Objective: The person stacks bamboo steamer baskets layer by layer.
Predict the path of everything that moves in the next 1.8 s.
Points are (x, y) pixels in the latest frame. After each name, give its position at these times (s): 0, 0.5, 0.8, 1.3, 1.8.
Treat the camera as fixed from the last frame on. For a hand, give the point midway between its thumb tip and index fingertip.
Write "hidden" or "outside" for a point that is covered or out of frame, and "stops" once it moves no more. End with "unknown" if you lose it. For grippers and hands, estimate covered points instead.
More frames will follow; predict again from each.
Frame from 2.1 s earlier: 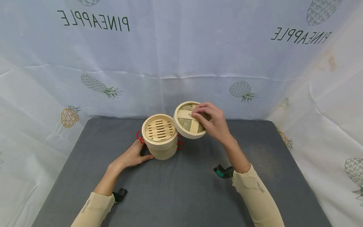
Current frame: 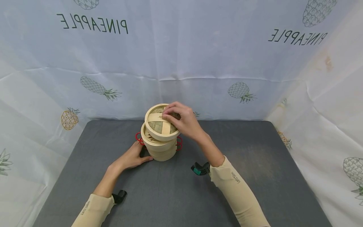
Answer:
round woven bamboo steamer lid: (162, 122) (160, 124) (159, 124) (157, 125) (157, 127)
right hand: (161, 117) (159, 119) (157, 120) (156, 122) (155, 124)

